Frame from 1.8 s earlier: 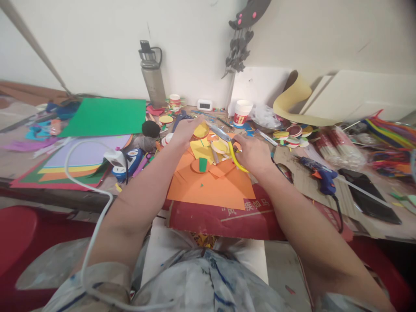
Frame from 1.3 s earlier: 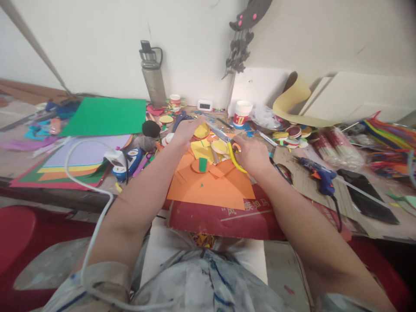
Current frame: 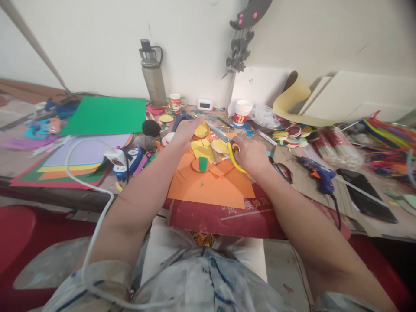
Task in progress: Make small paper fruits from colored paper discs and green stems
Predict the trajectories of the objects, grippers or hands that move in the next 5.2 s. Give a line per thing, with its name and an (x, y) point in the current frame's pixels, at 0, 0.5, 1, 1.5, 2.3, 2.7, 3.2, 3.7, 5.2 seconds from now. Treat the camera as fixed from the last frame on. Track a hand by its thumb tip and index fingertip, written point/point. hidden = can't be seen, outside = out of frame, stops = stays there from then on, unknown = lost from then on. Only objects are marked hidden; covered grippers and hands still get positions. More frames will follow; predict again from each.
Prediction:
yellow and red handled scissors: (229, 143) (231, 142) (237, 143) (240, 143) (250, 141) (250, 141) (250, 141) (237, 147) (230, 136)
red cup section with yellow disc: (202, 131) (199, 128) (212, 128) (224, 134) (222, 130) (216, 128) (225, 133) (211, 127) (197, 117)
left hand: (205, 114)/(203, 124) (204, 111)/(201, 119) (215, 113)/(215, 118) (237, 130)/(235, 130) (232, 128)/(229, 128) (215, 113)/(215, 120) (234, 128)/(228, 129) (223, 123)/(213, 121) (203, 118)/(202, 113)
right hand: (238, 149)/(233, 146) (238, 148)/(236, 145) (240, 149)/(243, 145) (238, 132)/(232, 134) (245, 124)/(243, 134) (250, 127)/(248, 130) (235, 129)/(234, 134) (238, 157)/(241, 150) (236, 147)/(230, 138)

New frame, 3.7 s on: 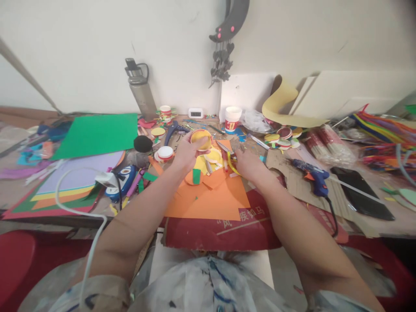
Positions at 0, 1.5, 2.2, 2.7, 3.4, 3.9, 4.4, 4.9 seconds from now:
yellow and red handled scissors: (229, 156) (220, 149) (220, 149) (221, 149) (221, 147) (221, 147) (221, 148) (220, 151)
red cup section with yellow disc: (201, 140) (187, 132) (187, 132) (186, 132) (186, 133) (188, 134) (189, 135) (190, 138)
left hand: (212, 137)/(203, 134) (193, 132)/(191, 127) (192, 131)/(192, 127) (191, 132)/(189, 129) (195, 130)/(189, 128) (199, 131)/(191, 129) (200, 131)/(192, 129) (199, 135)/(193, 133)
right hand: (232, 164)/(235, 156) (229, 156)/(222, 147) (229, 157)/(223, 148) (230, 156)/(224, 148) (229, 154)/(225, 146) (231, 155)/(225, 143) (231, 155)/(224, 143) (232, 159)/(225, 152)

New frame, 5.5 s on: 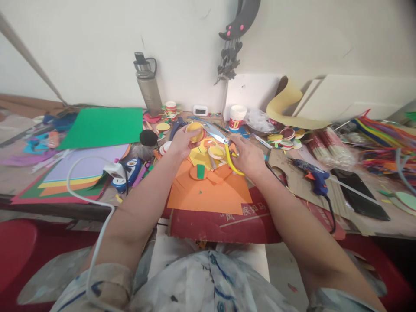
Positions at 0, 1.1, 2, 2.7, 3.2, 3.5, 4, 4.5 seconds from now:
red cup section with yellow disc: (194, 132) (196, 133) (198, 132) (217, 141) (228, 141) (228, 143) stops
white-rimmed cup section with yellow disc: (216, 153) (216, 153) (216, 153) (216, 153) (216, 153) (217, 152) (218, 146) (219, 142)
left hand: (204, 130)/(198, 127) (194, 122)/(196, 125) (193, 121)/(201, 122) (211, 121)/(222, 131) (219, 142)/(215, 139) (220, 162)/(219, 148) (222, 158)/(225, 135) (228, 147)/(224, 136)
right hand: (232, 153)/(229, 142) (235, 152)/(238, 147) (225, 154)/(221, 153) (215, 151)/(223, 128) (220, 148)/(229, 126) (221, 151)/(227, 128) (221, 154)/(222, 136) (222, 154)/(225, 136)

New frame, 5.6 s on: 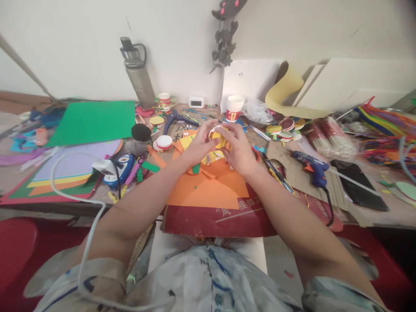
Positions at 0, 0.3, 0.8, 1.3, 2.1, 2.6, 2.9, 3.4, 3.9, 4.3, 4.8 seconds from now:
red cup section with yellow disc: (219, 137) (217, 136) (204, 128) (216, 131) stops
white-rimmed cup section with yellow disc: (216, 130) (215, 129) (213, 125) (226, 124) (225, 125) (227, 127) (225, 127) (226, 129) stops
left hand: (224, 141)/(219, 124) (221, 144)/(222, 125) (204, 132)/(209, 116) (221, 138)/(216, 124) (221, 138)/(216, 125) (220, 137)/(216, 124) (216, 134)/(213, 116) (215, 135)/(212, 120) (216, 134)/(215, 122) (219, 140)/(215, 120) (220, 139)/(214, 121)
right hand: (221, 145)/(212, 130) (220, 144)/(211, 129) (218, 138)/(221, 128) (222, 135)/(229, 125) (220, 136)/(223, 130) (217, 135)/(223, 130) (213, 141)/(223, 120) (215, 142)/(220, 118) (215, 143)/(220, 120) stops

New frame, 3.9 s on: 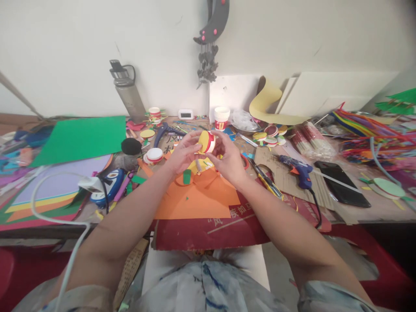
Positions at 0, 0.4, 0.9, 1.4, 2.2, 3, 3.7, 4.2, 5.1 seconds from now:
yellow and red handled scissors: (243, 159) (243, 159) (243, 159) (243, 159) (224, 142) (206, 155) (205, 156) (204, 155) (200, 158)
red cup section with yellow disc: (205, 142) (204, 142) (205, 141) (195, 133) (191, 132) (181, 129) stops
white-rimmed cup section with yellow disc: (211, 143) (210, 144) (210, 144) (205, 159) (199, 161) stops
left hand: (203, 145)/(203, 134) (207, 151)/(203, 132) (208, 150)/(202, 133) (196, 140)/(194, 126) (189, 135)/(190, 126) (179, 129)/(180, 124) (183, 131)/(185, 126) (184, 131)/(186, 126) (179, 130)/(183, 124)
right hand: (205, 153)/(207, 132) (205, 154)/(207, 133) (206, 154)/(208, 133) (208, 164)/(210, 151) (226, 153)/(227, 143) (206, 162)/(206, 164) (205, 162)/(204, 165) (205, 161)/(203, 165) (201, 167)/(203, 163)

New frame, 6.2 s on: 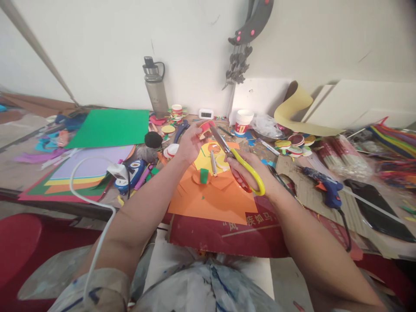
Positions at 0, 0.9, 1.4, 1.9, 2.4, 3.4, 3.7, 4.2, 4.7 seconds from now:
yellow and red handled scissors: (232, 155) (230, 155) (238, 147) (237, 148) (236, 147) (235, 148) stops
red cup section with yellow disc: (206, 129) (204, 128) (202, 130) (206, 133) (205, 133) (204, 135) stops
left hand: (204, 128)/(208, 122) (202, 125)/(205, 121) (197, 112)/(203, 122) (200, 114)/(206, 127) (201, 115)/(204, 124) (199, 117)/(201, 130) (202, 118)/(205, 130) stops
right hand: (219, 157)/(231, 167) (218, 163)/(227, 166) (241, 157)/(237, 145) (241, 156)/(238, 144) (242, 154)/(238, 142) (243, 153)/(236, 141) (244, 153)/(235, 143) (242, 154)/(236, 146) (240, 156)/(236, 151)

